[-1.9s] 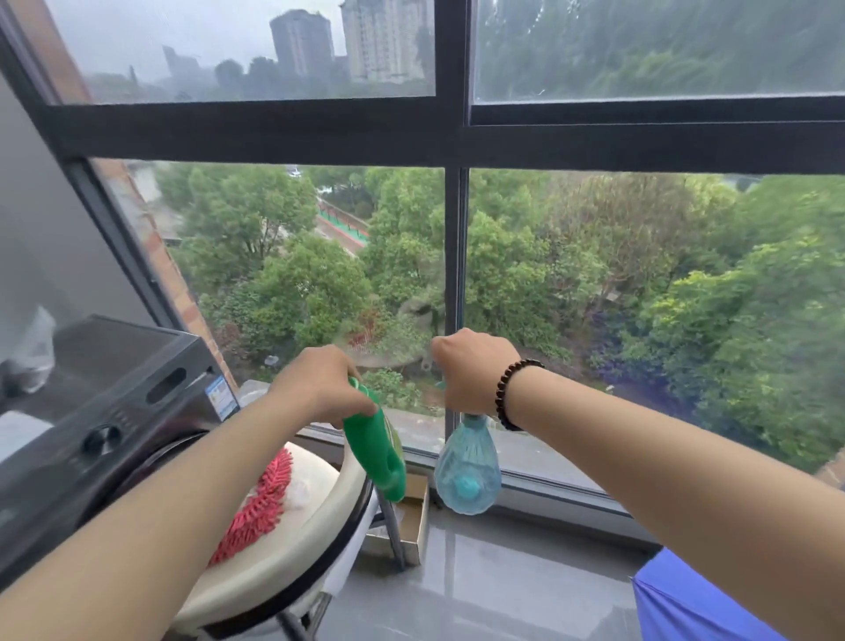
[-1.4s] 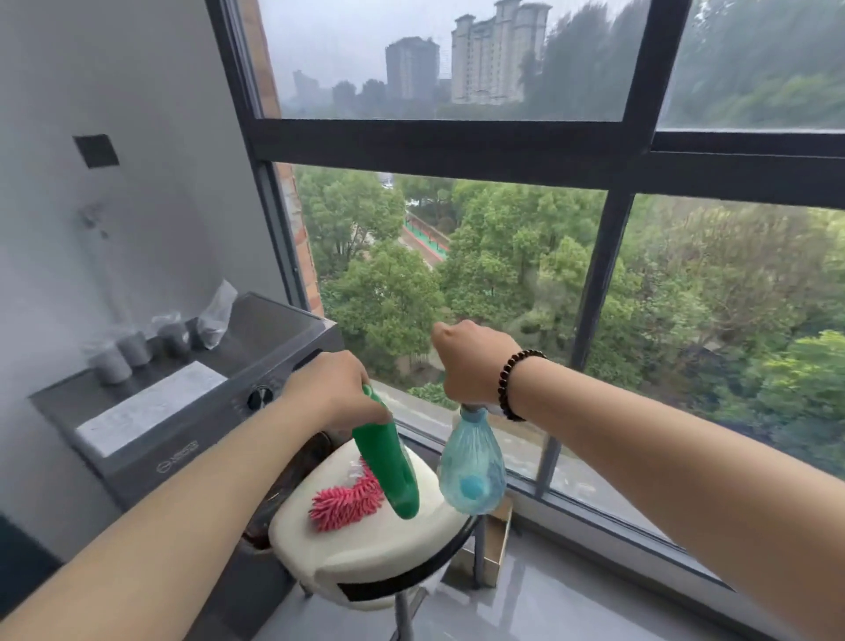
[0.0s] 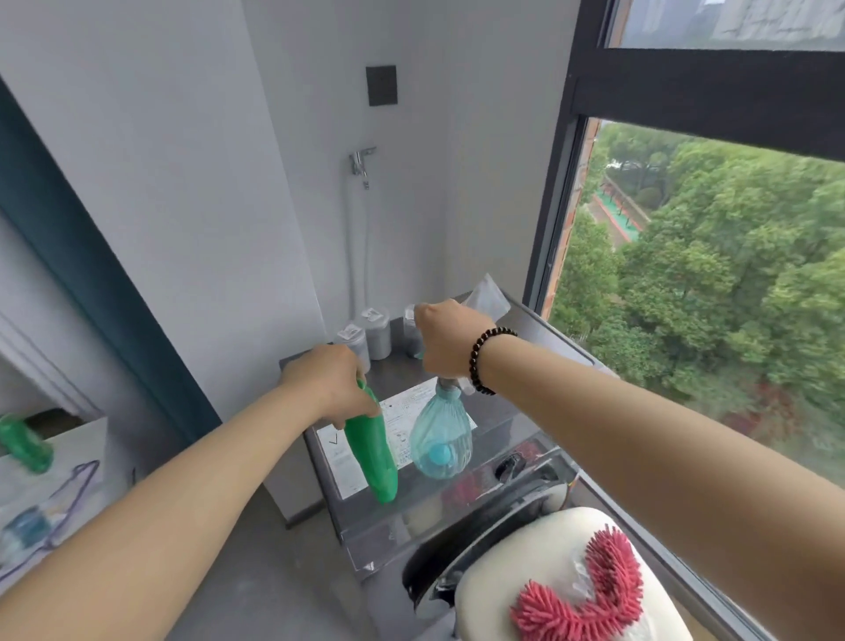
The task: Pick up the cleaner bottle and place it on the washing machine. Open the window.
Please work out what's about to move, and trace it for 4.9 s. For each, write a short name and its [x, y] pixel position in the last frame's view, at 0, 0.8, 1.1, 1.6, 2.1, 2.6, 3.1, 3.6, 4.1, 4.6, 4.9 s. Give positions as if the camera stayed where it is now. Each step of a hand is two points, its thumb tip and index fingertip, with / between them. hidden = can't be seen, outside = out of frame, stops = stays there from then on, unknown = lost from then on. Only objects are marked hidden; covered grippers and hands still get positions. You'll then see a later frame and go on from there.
green cleaner bottle: [371, 443] [358, 428] [362, 428] [360, 422] [359, 420] [362, 437] [362, 437] [362, 437] [362, 437] hidden hidden
translucent blue spray bottle: [442, 427] [436, 405] [433, 405] [427, 395] [425, 394] [427, 403] [427, 403] [427, 403] [427, 403] hidden hidden
left hand: [375, 406]/[355, 404] [364, 394]/[351, 392] [374, 391]/[355, 385] [367, 370]/[352, 355] [373, 356]/[367, 332] [386, 355]/[384, 336] [451, 398]/[446, 377] [695, 583]/[676, 474] outside unknown
right hand: [437, 344]/[431, 333] [427, 332]/[425, 320] [434, 334]/[427, 319] [436, 328]/[426, 314] [422, 327]/[426, 316] [441, 327]/[445, 319] [542, 384]/[547, 376] outside unknown

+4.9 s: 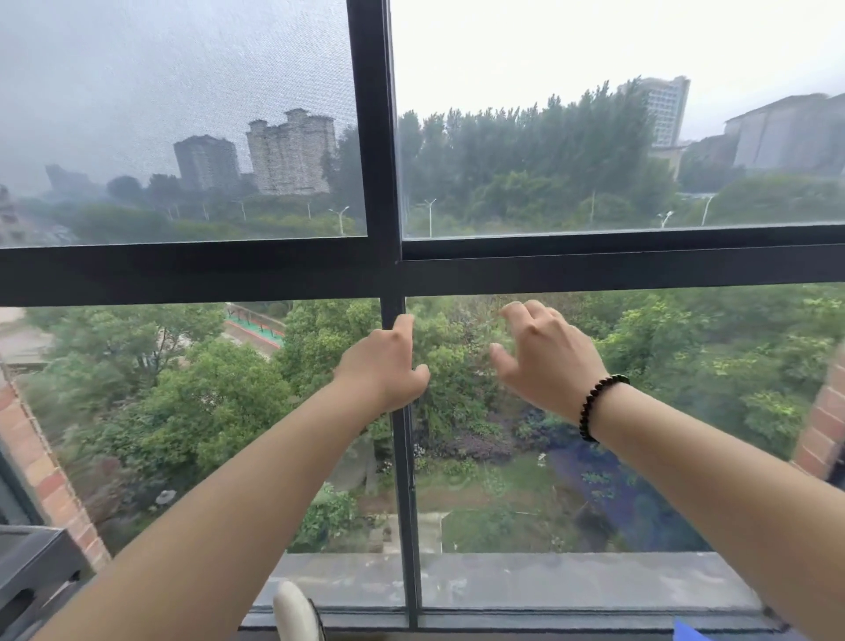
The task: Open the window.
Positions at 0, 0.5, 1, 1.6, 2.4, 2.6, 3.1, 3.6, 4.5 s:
left hand: [421, 358]/[408, 311] [444, 268]/[436, 225] [419, 194]/[417, 141] [401, 86]/[387, 5] outside outside outside outside outside
right hand: [491, 338]/[504, 316] [483, 248]/[497, 231] [461, 163]/[475, 141] [435, 67]/[445, 35] outside outside outside outside outside

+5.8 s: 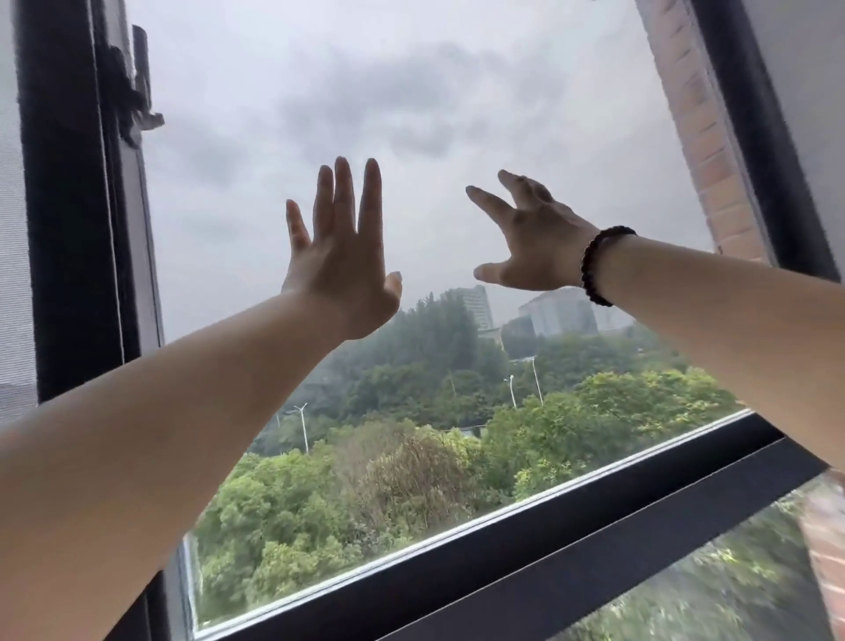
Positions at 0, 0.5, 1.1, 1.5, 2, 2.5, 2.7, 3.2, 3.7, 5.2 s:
black-framed sliding window pane: [429, 258] [429, 258] [429, 258] [590, 249] [579, 269] [554, 281] [538, 286] [503, 291] [477, 311] [391, 336]
left hand: [397, 265]/[363, 155] [587, 288]/[573, 204] [699, 329]/[694, 259] [704, 337]/[688, 273] [689, 345]/[674, 281] [653, 356]/[638, 289] [636, 361]/[618, 292] [583, 374]/[562, 303] [565, 394]/[517, 305] [496, 434]/[447, 330]
right hand: [474, 267]/[474, 181] [626, 268]/[625, 186] [721, 310]/[727, 227] [709, 328]/[713, 253] [696, 332]/[700, 256] [666, 339]/[672, 261] [649, 344]/[657, 263] [602, 355]/[615, 269] [544, 368]/[567, 278] [443, 389]/[458, 294]

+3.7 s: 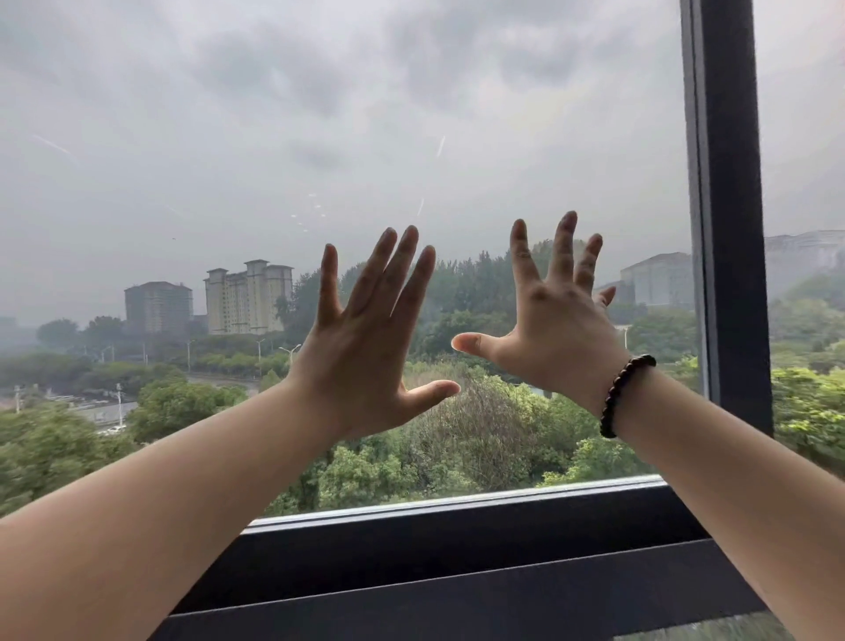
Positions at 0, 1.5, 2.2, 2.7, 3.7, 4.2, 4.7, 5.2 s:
black-framed sliding window pane: [357, 251] [212, 270] [169, 285] [157, 288] [89, 282] [28, 284] outside outside
left hand: [463, 385]/[423, 250] [342, 421]/[304, 272] [296, 449]/[244, 298] [252, 450]/[219, 308] [223, 474]/[248, 371] [140, 502]/[182, 415] [43, 520]/[90, 425] outside/[59, 457]
right hand: [450, 344]/[520, 219] [293, 350]/[335, 226] [280, 327]/[342, 219] [291, 330]/[374, 216] [231, 274]/[295, 230] [85, 270]/[196, 230] outside/[101, 236] outside/[45, 245]

